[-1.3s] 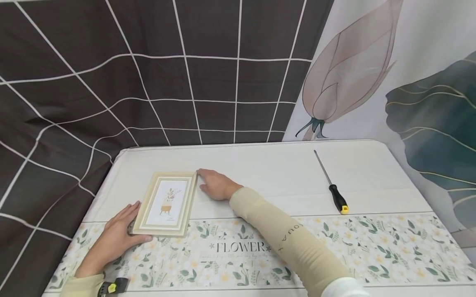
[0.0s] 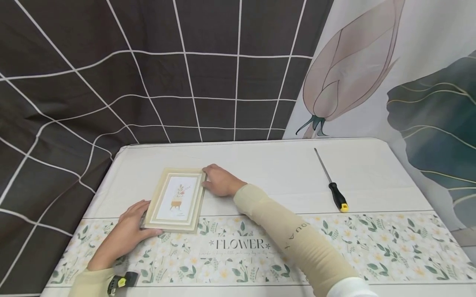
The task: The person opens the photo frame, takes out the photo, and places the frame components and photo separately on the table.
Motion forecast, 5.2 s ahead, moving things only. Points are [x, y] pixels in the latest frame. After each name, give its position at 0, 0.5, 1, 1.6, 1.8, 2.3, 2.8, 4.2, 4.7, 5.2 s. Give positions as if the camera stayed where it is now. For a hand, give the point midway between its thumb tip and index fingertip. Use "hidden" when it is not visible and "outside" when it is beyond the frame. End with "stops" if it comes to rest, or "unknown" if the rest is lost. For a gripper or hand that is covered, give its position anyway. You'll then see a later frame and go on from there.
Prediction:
cream photo frame: [177, 199] [188, 195] [200, 191] [217, 186] [222, 184] [231, 183] [234, 183] [235, 177] [237, 177] [240, 180]
left hand: [160, 217] [171, 214] [184, 209] [205, 203] [213, 201] [220, 200] [222, 199] [222, 192] [231, 196] [237, 203]
right hand: [205, 176] [213, 174] [223, 171] [239, 166] [245, 165] [252, 160] [255, 161] [254, 156] [252, 153] [243, 153]

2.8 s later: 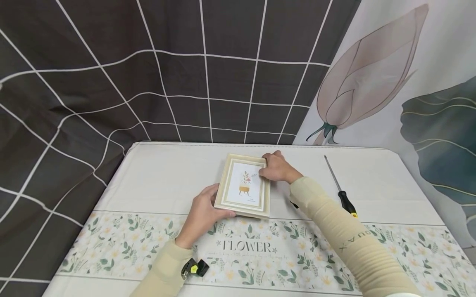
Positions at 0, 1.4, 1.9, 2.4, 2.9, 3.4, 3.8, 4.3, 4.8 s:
cream photo frame: [245, 185] [246, 178] [248, 179] [250, 182] [249, 179] [248, 176] [249, 174] [251, 172] [253, 170]
left hand: [232, 200] [233, 193] [242, 198] [247, 205] [243, 199] [245, 198] [245, 197] [245, 195] [242, 192]
right hand: [266, 164] [265, 159] [263, 156] [254, 155] [253, 148] [251, 141] [255, 137] [258, 138] [262, 134]

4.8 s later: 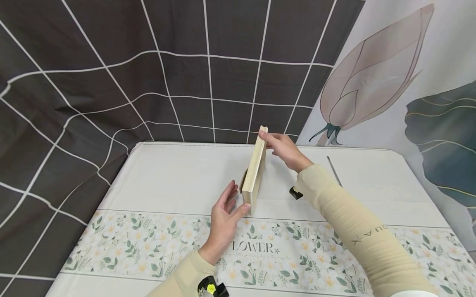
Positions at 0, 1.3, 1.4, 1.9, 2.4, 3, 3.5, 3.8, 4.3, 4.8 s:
cream photo frame: [255, 171] [255, 169] [255, 169] [257, 169] [257, 171] [256, 175] [257, 180] stops
right hand: [264, 135] [276, 134] [276, 135] [281, 135] [283, 139] [281, 148] [278, 158] [278, 160] stops

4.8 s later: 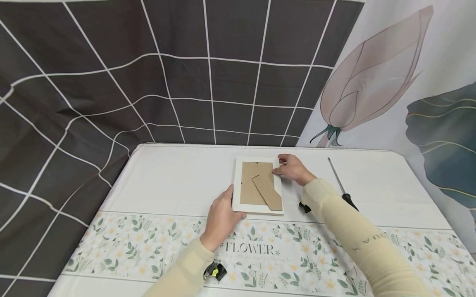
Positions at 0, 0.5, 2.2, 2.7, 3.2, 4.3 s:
black and yellow screwdriver: [344, 192] [344, 192] [339, 190] [338, 191] hidden [312, 183]
left hand: [242, 200] [236, 192] [244, 185] stops
right hand: [280, 163] [292, 160] [353, 203] [355, 206] unknown

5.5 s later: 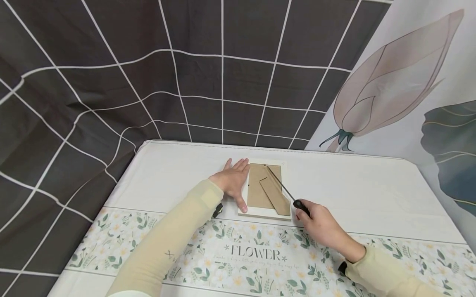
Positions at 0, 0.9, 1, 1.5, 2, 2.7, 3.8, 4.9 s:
right hand: [300, 210] [293, 211] [292, 212] [289, 211] [292, 206] stops

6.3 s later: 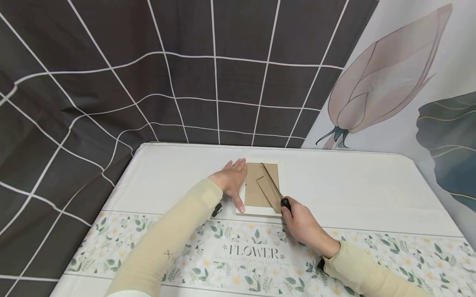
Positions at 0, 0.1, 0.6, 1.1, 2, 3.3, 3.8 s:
black and yellow screwdriver: [282, 196] [283, 198] [290, 178] [277, 161] [266, 164] [280, 168] [285, 172]
left hand: [248, 188] [248, 188] [249, 188] [259, 213] [268, 230] [259, 217] [254, 210]
right hand: [286, 208] [288, 208] [295, 191] [285, 163] [275, 164] [290, 172] [297, 180]

